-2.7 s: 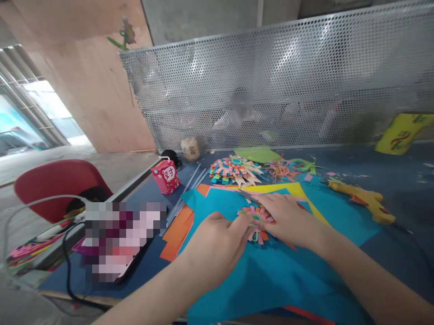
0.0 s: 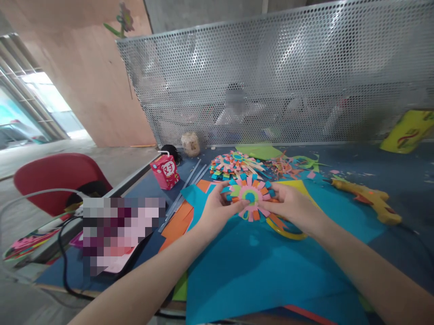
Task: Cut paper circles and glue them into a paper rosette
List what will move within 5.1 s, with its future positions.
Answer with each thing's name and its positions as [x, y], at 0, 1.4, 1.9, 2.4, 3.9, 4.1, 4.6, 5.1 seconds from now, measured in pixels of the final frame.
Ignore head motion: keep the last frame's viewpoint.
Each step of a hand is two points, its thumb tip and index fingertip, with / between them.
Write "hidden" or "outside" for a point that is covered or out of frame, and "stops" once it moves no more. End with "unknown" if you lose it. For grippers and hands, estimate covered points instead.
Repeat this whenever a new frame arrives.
multicolored paper rosette: [250, 198] [251, 204] [250, 205] [247, 203] [250, 205] [249, 206] [252, 206] [243, 196]
left hand: [252, 201]/[236, 185] [253, 204]/[240, 188] [254, 204]/[241, 189] [247, 196]/[237, 184] [251, 199]/[236, 188] [251, 201]/[236, 190] [253, 198]/[240, 189] [241, 188]/[229, 184]

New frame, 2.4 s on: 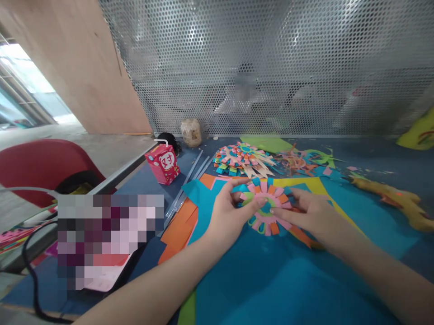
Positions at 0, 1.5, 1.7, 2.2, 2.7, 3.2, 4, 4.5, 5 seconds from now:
multicolored paper rosette: [265, 206] [269, 209] [268, 210] [273, 211] [260, 197] [255, 189] stops
left hand: [267, 198]/[251, 182] [273, 203]/[251, 187] [273, 205]/[250, 189] [278, 203]/[256, 188] [261, 188]/[241, 181] [245, 177]/[234, 174] [264, 194]/[235, 177] [261, 188]/[237, 178] [260, 187]/[235, 176]
right hand: [267, 209]/[269, 202] [265, 213]/[264, 199] [265, 215]/[266, 202] [268, 216]/[268, 198] [272, 207]/[271, 200] [277, 197]/[274, 190] [272, 200]/[272, 197] stops

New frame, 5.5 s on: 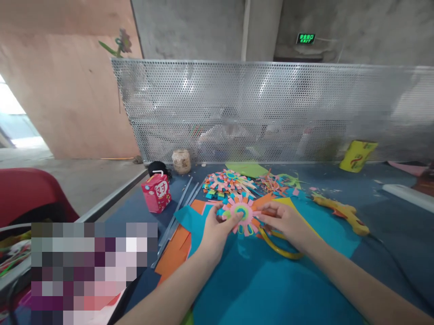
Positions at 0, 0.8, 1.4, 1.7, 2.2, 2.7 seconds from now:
multicolored paper rosette: [241, 214] [244, 213] [245, 211] [244, 210] [253, 196] [247, 212]
left hand: [246, 210]/[227, 204] [239, 204]/[228, 204] [240, 204]/[229, 207] [239, 203]/[228, 205] [229, 200]/[220, 197] [239, 211]/[242, 197]
right hand: [254, 215]/[258, 215] [258, 218]/[262, 217] [257, 216]/[263, 217] [257, 216]/[262, 216] [264, 202]/[268, 205] [259, 214]/[260, 212]

